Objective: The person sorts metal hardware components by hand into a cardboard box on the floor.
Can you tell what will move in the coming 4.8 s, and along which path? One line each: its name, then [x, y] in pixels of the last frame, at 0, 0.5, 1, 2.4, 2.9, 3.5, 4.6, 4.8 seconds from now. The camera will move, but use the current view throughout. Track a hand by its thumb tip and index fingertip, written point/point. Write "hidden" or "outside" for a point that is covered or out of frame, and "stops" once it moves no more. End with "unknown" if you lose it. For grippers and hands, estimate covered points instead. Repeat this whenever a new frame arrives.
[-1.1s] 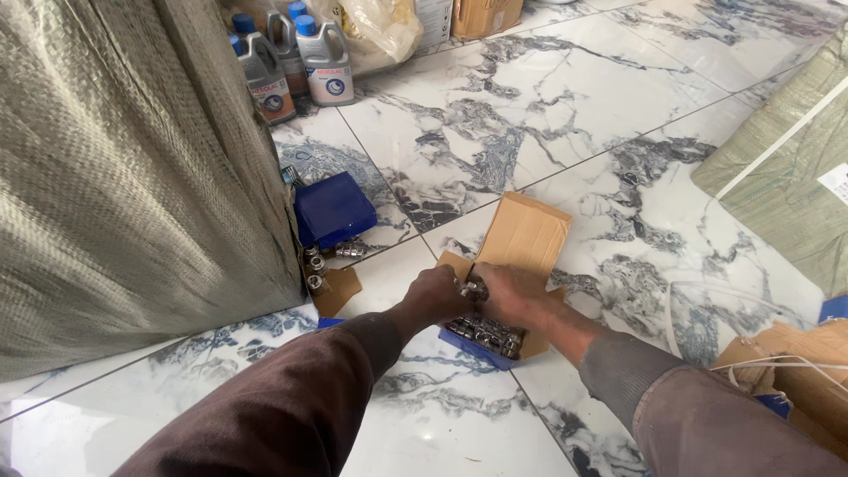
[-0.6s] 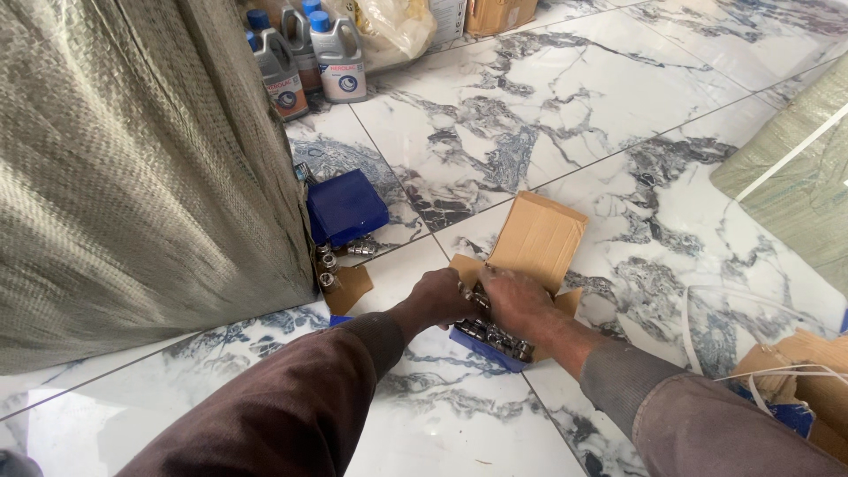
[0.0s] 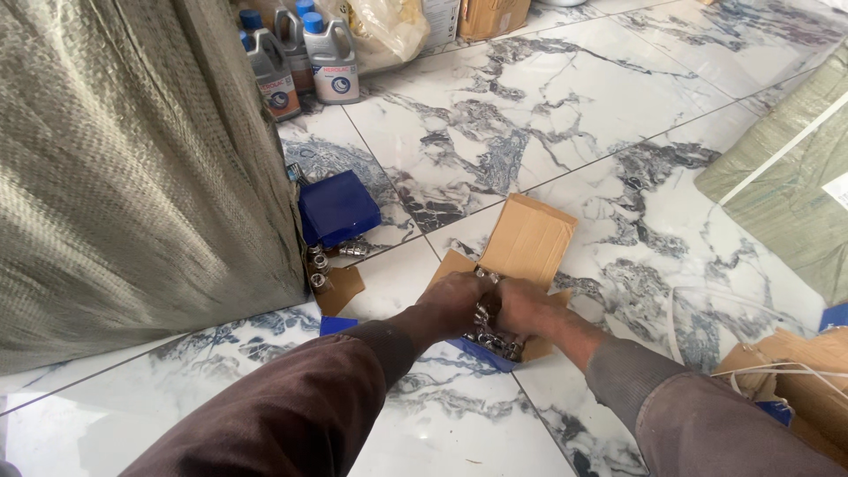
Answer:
handful of chrome fittings: [485, 294] [467, 293] [477, 295] [467, 299] [440, 295] [376, 333] hidden hidden
handful of chrome fittings: hidden hidden hidden hidden hidden hidden [460, 301] [480, 285]
left hand: [477, 321]/[493, 300] [456, 297]/[466, 277] [472, 318]/[477, 296] [442, 305]/[447, 291] [427, 309]/[429, 298] [370, 324]/[369, 314] [445, 301]/[451, 294] [465, 296]/[472, 295]
right hand: [498, 324]/[502, 330] [460, 325]/[484, 296] [495, 294]/[491, 297] [465, 318]/[476, 310] [424, 308]/[438, 304] [383, 340]/[376, 324] [466, 313]/[461, 291] [487, 316]/[490, 302]

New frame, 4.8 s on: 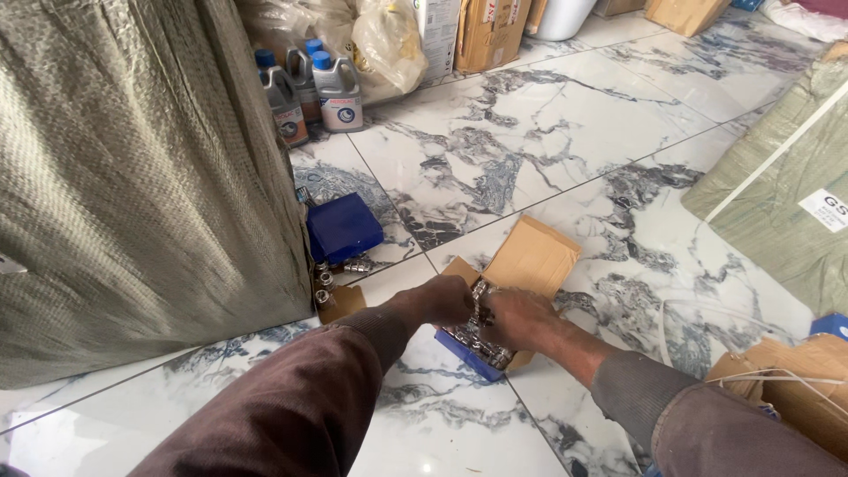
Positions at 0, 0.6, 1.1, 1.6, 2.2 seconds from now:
handful of chrome fittings: [477, 302] [478, 325] [471, 326] [458, 307] hidden
left hand: [463, 314]/[470, 313] [466, 327]/[459, 326] [459, 328]/[459, 328] [454, 318]/[458, 308] [392, 302]/[389, 290]
right hand: [484, 331]/[487, 319] [485, 347]/[490, 349] [473, 349]/[474, 354] [445, 315]/[456, 315] [400, 304]/[405, 288]

